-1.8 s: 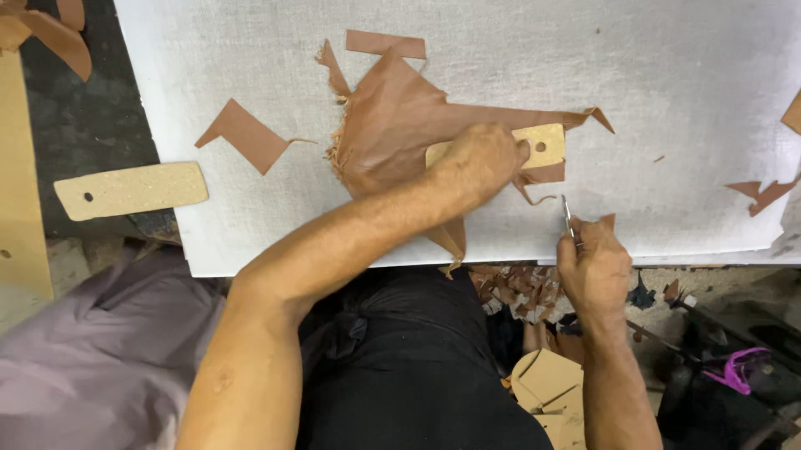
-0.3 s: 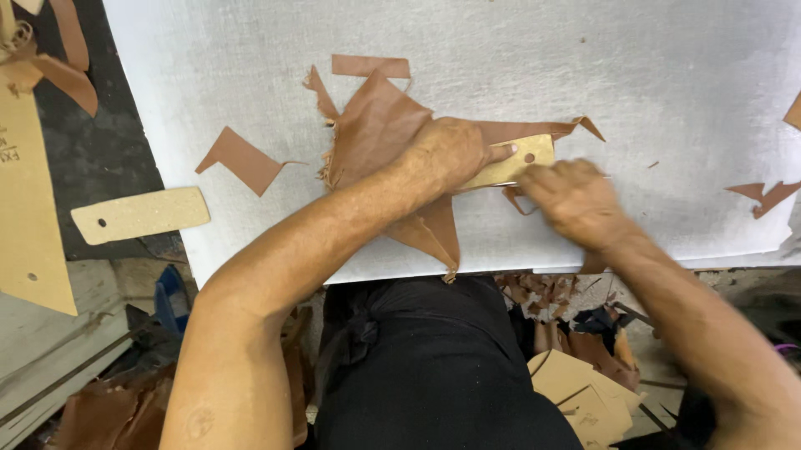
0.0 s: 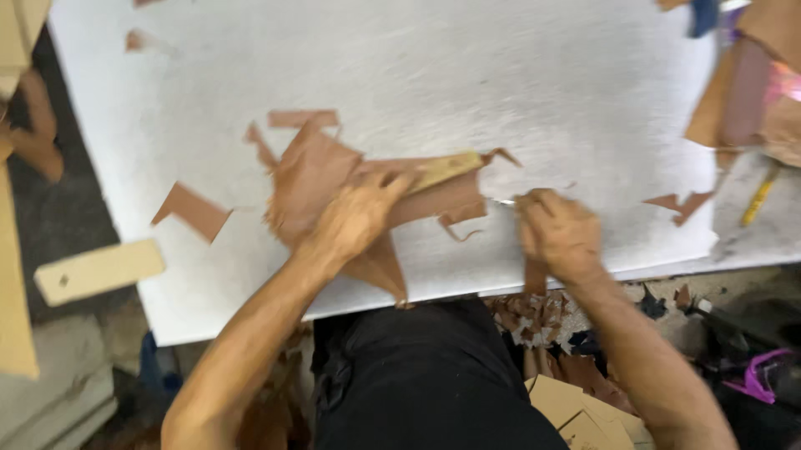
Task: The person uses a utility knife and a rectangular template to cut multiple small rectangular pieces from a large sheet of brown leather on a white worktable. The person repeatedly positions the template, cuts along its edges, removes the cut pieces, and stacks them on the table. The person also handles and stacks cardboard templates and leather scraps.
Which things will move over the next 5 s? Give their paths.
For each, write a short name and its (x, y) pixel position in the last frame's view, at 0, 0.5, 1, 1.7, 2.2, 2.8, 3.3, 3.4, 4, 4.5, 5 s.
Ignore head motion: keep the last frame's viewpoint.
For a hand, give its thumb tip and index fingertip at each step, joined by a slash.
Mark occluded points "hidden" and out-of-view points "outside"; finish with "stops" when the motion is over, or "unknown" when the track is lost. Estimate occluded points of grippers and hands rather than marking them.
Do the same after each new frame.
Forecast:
metal utility knife: (506, 202) (546, 193) (522, 212) (491, 237) (568, 339) (471, 284) (525, 307) (578, 295) (723, 154) (706, 60) (724, 57)
yellow rectangular template with hole: (432, 174) (372, 103) (379, 102) (379, 102) (379, 102) (379, 102) (379, 102) (379, 102) (379, 102) (353, 1) outside
pointed brown leather offcut: (325, 181) (325, 181) (336, 193) (409, 204) (490, 353) (420, 120) (447, 149) (474, 193) hidden hidden hidden
dark brown rectangular leather strip: (438, 202) (513, 190) (574, 143) (691, 54) stops
left hand: (390, 192)/(425, 160) (370, 165)/(362, 126) (280, 196)/(262, 178) (393, 232)/(386, 225) (469, 354)/(485, 347) (406, 180)/(421, 140) (424, 178)/(426, 173) (455, 238)/(467, 237) (429, 182)/(424, 159) (365, 58)/(317, 13) (362, 59)/(310, 10)
right hand: (518, 202)/(519, 195) (549, 191)/(563, 192) (561, 119)/(573, 95) (488, 242)/(491, 248) (540, 317)/(540, 311) (465, 291)/(473, 298) (527, 308)/(532, 290) (573, 297)/(579, 281) (716, 153)/(728, 141) (708, 74)/(723, 57) (710, 67)/(734, 44)

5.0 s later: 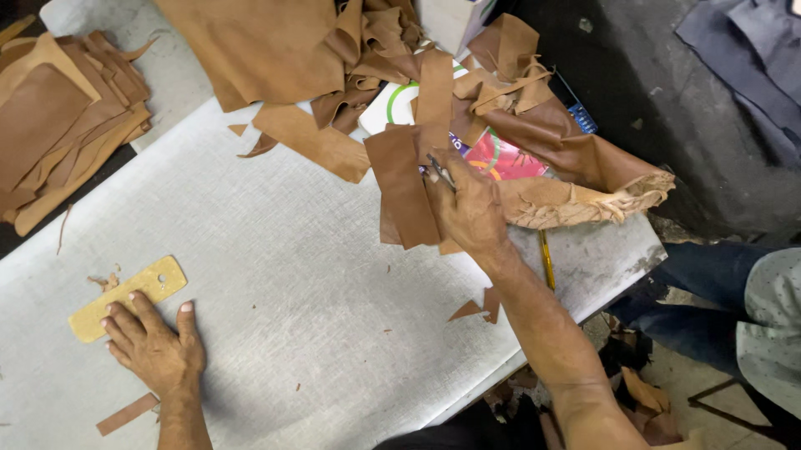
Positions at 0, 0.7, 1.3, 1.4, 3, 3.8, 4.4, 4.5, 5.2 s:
metal utility knife: (441, 172) (443, 155) (445, 141) (379, 120) hidden (358, 108) outside (365, 56) (370, 326)
crumpled brown leather with ragged edge: (582, 169) (686, 143) (557, 237) stops
large tan leather sheet: (257, 48) (257, 48) (257, 48) (257, 48) outside (180, 32) stops
irregular brown leather piece: hidden hidden (363, 37) (363, 37) (363, 37) (363, 37) (321, 40) (308, 109) (357, 378)
left hand: (189, 303)/(130, 294) (192, 300)/(133, 291) (205, 299)/(150, 291) (209, 300)/(154, 291) (220, 302)/(165, 294) (215, 305)/(160, 298) (214, 297)/(159, 289) (215, 296)/(158, 288) (320, 399)/(322, 362)
right hand: (436, 183)/(440, 161) (714, 148)/(723, 134) (451, 143)/(447, 124) (391, 129)/(381, 106) outside (345, 115)/(348, 94) (381, 9)/(396, 28) (375, 65)/(391, 78) (337, 349)/(334, 349)

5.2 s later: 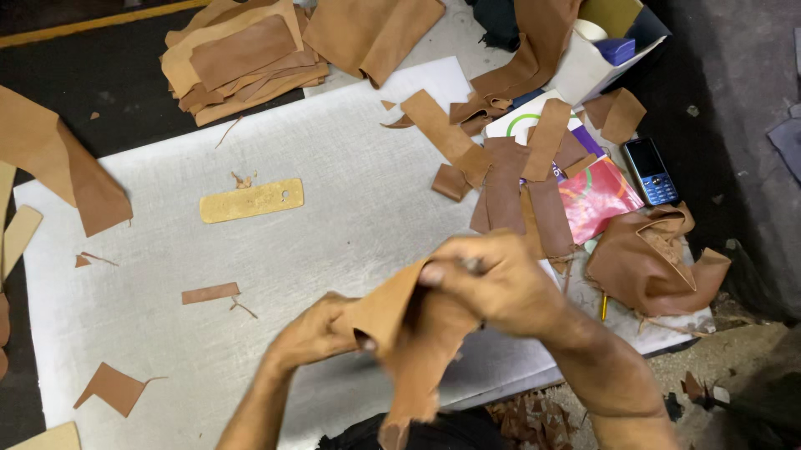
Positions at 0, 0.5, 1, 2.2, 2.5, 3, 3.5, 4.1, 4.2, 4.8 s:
metal utility knife: (473, 265) (477, 297) (470, 292) (412, 319) (430, 324) (485, 282) (425, 277) (448, 303) (470, 314) (373, 407)
irregular brown leather piece: (413, 331) (397, 307) (392, 313) (342, 339) (347, 340) (361, 331) (366, 337) (354, 329) (351, 329) (349, 339)
left hand: (373, 340)/(381, 312) (300, 370)/(292, 337) (292, 421)/(301, 423) (282, 368)/(260, 350) (355, 384)/(325, 334) (424, 395)/(420, 329) (375, 376)/(347, 325) (471, 362)/(461, 301) (437, 367)/(429, 306) (302, 325)/(299, 298)
right hand: (441, 273)/(434, 277) (469, 297)/(479, 300) (469, 298)/(486, 299) (415, 318)/(429, 316) (431, 320)/(447, 326) (483, 281)/(497, 278) (430, 270)/(441, 267) (458, 287)/(463, 288) (479, 300)/(481, 299) (402, 388)/(408, 381)

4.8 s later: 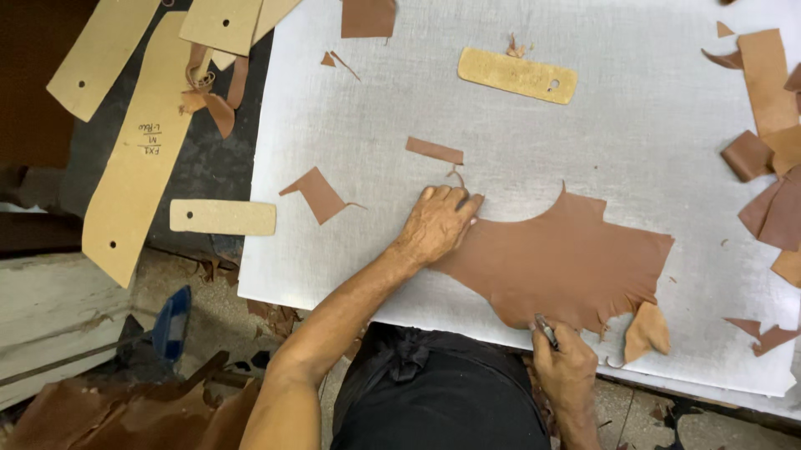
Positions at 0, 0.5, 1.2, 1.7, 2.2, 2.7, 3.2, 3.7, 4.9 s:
metal utility knife: (547, 333) (571, 354) (713, 350) (756, 298) stops
yellow rectangular template with hole: (517, 76) (522, 79) (522, 127) (492, 110) stops
dark brown rectangular leather strip: (776, 210) (776, 210) (776, 210) (787, 180) outside hidden hidden hidden hidden
bunch of cut leather strips: hidden hidden hidden hidden hidden (645, 252) (656, 265) (656, 202) (680, 283)
left hand: (472, 224)/(479, 198) (487, 86)/(499, 65) (460, 130)/(480, 120) (550, 224)/(561, 206) (668, 249)/(693, 216) (640, 251)/(642, 250) (626, 266)/(627, 266) (637, 204)/(662, 169) (661, 274)/(692, 275)
right hand: (540, 327)/(548, 325) (561, 355)/(571, 353) (668, 347)/(687, 343) (715, 226)/(717, 215) (713, 245)/(711, 235) (731, 187)/(742, 180) (721, 240)/(721, 231) (743, 160)/(740, 144) (748, 280)/(769, 258)

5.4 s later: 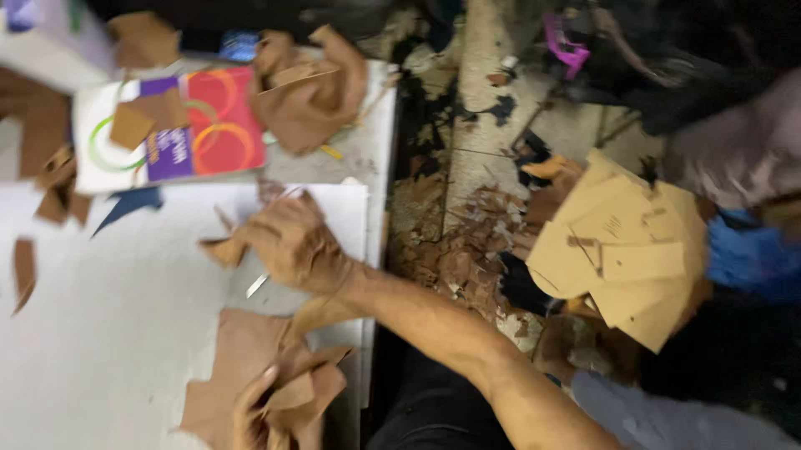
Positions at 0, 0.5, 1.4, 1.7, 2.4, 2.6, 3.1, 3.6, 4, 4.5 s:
bunch of cut leather strips: (300, 394) (442, 369) (635, 442) (650, 437) (657, 423) (637, 408) (598, 397) (600, 391) (588, 376) (597, 369)
left hand: (291, 385)/(290, 362) (423, 355)/(430, 327) (618, 442)/(647, 426) (638, 434)/(668, 432) (632, 423)/(666, 418) (615, 411)/(647, 404) (601, 403)/(628, 398) (586, 389)/(600, 380) (576, 364)/(582, 358) (594, 372)/(597, 352)
right hand: (265, 245)/(245, 237) (514, 383)/(510, 370) (645, 424)/(644, 405) (663, 429)/(659, 410) (640, 426)/(647, 410) (614, 420)/(617, 401) (614, 429)/(612, 408) (628, 421)/(624, 400) (621, 411)/(614, 389) (625, 403)/(622, 386)

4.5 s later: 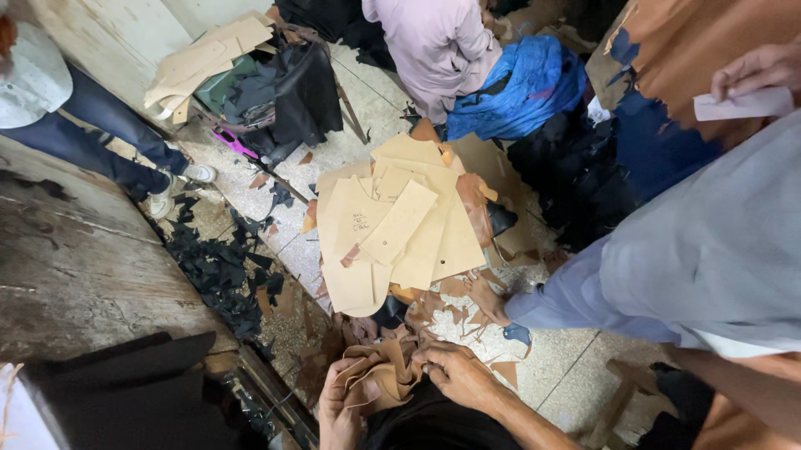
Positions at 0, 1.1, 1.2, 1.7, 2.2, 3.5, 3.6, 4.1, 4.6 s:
bunch of cut leather strips: (379, 375) (381, 395) (378, 393) (338, 328) (332, 336) (345, 333) (348, 325) (377, 286) (386, 296)
left hand: (373, 384)/(367, 363) (373, 402)/(368, 380) (372, 397)/(365, 375) (343, 344)/(333, 309) (323, 336)/(321, 316) (336, 330)/(350, 318) (338, 324)/(351, 310) (363, 303)/(365, 285) (361, 314)/(369, 301)
right hand: (431, 371)/(418, 359) (445, 382)/(432, 372) (439, 377)/(427, 367) (407, 334)/(403, 314) (359, 353)/(363, 342) (344, 340)/(343, 320) (347, 332)/(344, 307) (375, 269)/(366, 257) (385, 262)/(376, 257)

